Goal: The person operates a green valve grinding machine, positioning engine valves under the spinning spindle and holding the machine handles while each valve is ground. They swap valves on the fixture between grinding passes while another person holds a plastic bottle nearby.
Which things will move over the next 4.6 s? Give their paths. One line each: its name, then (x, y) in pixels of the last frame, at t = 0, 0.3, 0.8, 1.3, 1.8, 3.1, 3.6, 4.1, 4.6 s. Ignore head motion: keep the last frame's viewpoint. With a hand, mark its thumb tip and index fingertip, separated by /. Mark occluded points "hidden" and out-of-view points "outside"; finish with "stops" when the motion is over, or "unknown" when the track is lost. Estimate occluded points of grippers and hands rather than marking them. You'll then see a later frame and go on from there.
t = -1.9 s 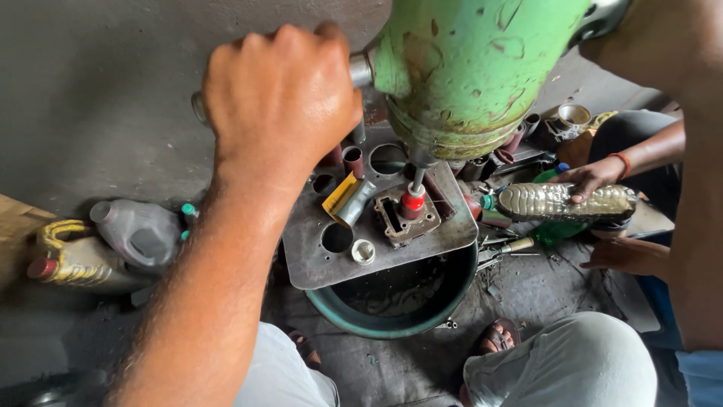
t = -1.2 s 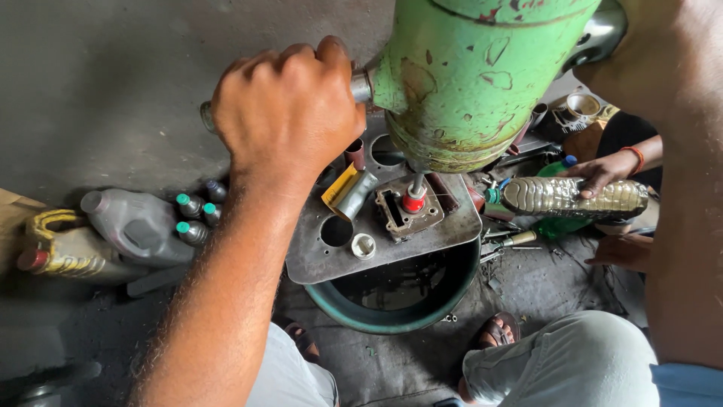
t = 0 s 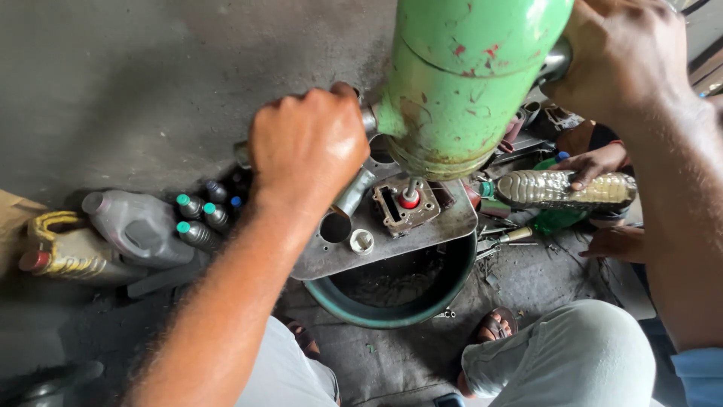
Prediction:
green grinding machine with handles: (461, 85) (460, 65) (462, 43) (458, 54) (443, 71) (459, 61) (453, 50) (439, 69) (446, 86)
left hand: (321, 108)/(324, 110) (312, 86)/(312, 91) (308, 54)/(307, 43) (310, 71)/(308, 39) (312, 89)/(309, 74) (313, 78)/(311, 77) (306, 63)/(306, 36) (314, 74)/(305, 61) (324, 103)/(318, 84)
right hand: (558, 67)/(568, 34) (566, 61)/(570, 19) (588, 41)/(606, 30) (565, 50)/(587, 30) (566, 82)/(577, 43) (570, 55)/(588, 29) (573, 51)/(595, 20) (564, 82)/(575, 29) (569, 86)/(569, 51)

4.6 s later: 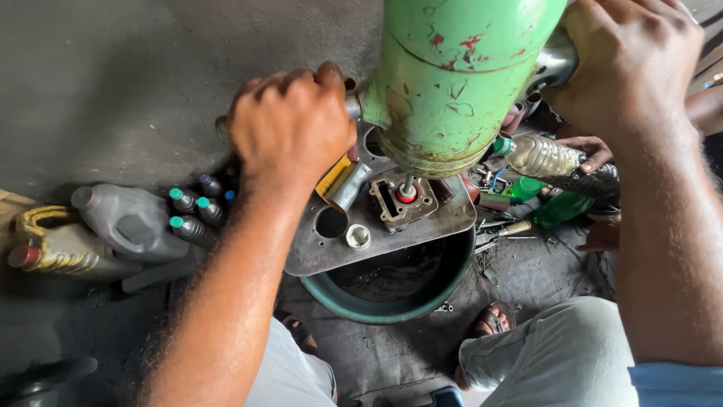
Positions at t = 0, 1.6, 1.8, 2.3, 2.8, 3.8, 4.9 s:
green grinding machine with handles: (454, 81) (465, 62) (457, 70) (455, 86) (458, 57) (448, 58) (459, 58)
left hand: (328, 98)/(322, 78) (321, 75)/(319, 53) (319, 89)/(313, 69) (339, 124)/(321, 95) (314, 81)/(308, 80) (312, 70)/(311, 48) (320, 69)/(317, 60)
right hand: (582, 82)/(583, 46) (565, 51)/(579, 11) (580, 62)/(589, 11) (573, 71)/(577, 38) (576, 60)/(581, 2) (566, 61)/(582, 18) (574, 67)/(589, 33)

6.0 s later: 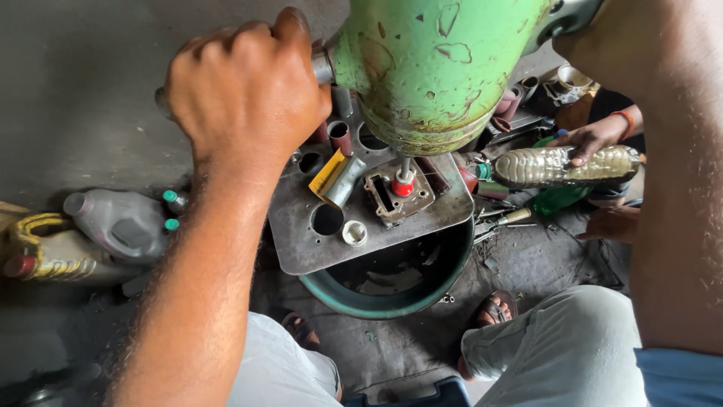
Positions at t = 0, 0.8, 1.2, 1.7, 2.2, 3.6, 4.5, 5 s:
green grinding machine with handles: (435, 47) (453, 73) (445, 43) (452, 33) (442, 45) (451, 34) (431, 54) (435, 75)
left hand: (283, 64)/(283, 41) (312, 101)/(315, 90) (295, 66)/(289, 53) (292, 52)/(289, 33) (293, 64)/(290, 26) (302, 53)/(287, 35) (290, 64)/(286, 30) (326, 107)/(304, 73)
right hand: (560, 44)/(588, 17) (554, 57)/(569, 18) (576, 35)/(595, 22) (583, 29)/(601, 24) (567, 42)/(590, 19) (588, 27)/(608, 15) (572, 59)/(589, 15) (553, 63)/(558, 13)

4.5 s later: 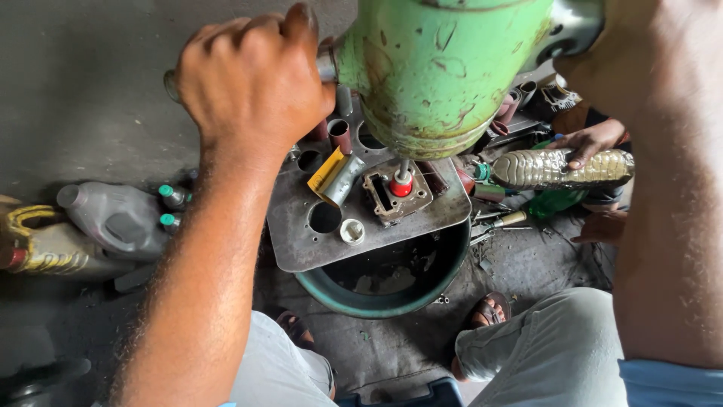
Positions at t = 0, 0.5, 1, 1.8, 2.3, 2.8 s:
green grinding machine with handles: (438, 54) (442, 76) (452, 47) (437, 56) (458, 68) (438, 47)
left hand: (299, 61)/(296, 27) (333, 105)/(312, 71) (315, 62)/(300, 43) (283, 59)/(287, 33) (348, 89)/(322, 83) (296, 50)/(297, 52)
right hand: (576, 62)/(594, 19) (558, 65)/(563, 16) (568, 34)/(578, 12) (564, 60)/(578, 35) unknown

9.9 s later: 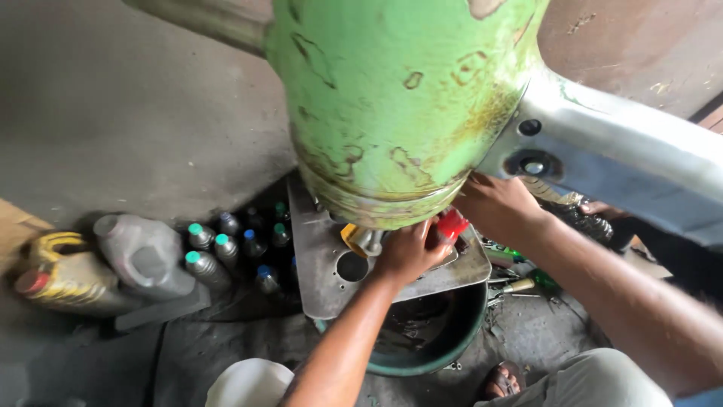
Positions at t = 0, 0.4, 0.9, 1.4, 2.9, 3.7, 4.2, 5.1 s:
red cylindrical honing tool: (445, 230) (335, 276) (336, 285) (306, 261) (306, 261) (306, 261) (306, 261) hidden
plastic bottle with blue cap: hidden hidden hidden (547, 242) (583, 292) (578, 297) (586, 290) (506, 278)
small silver piston: hidden (385, 283) (385, 283) (385, 283) (385, 283) (385, 283) (388, 269) (393, 248)
left hand: (447, 247)/(436, 214) (329, 279)/(333, 270) (333, 275)/(347, 261) (419, 239)/(421, 237) (439, 285)/(422, 236) (443, 265)/(418, 231) (417, 242)/(412, 249) (381, 262)/(381, 236)
right hand: (468, 209)/(446, 192) (481, 216)/(489, 197) (465, 177)/(478, 167) (543, 258)/(563, 220) (547, 279)/(546, 266) (550, 281)/(548, 267) (555, 277)/(557, 272) (499, 279)/(498, 269)

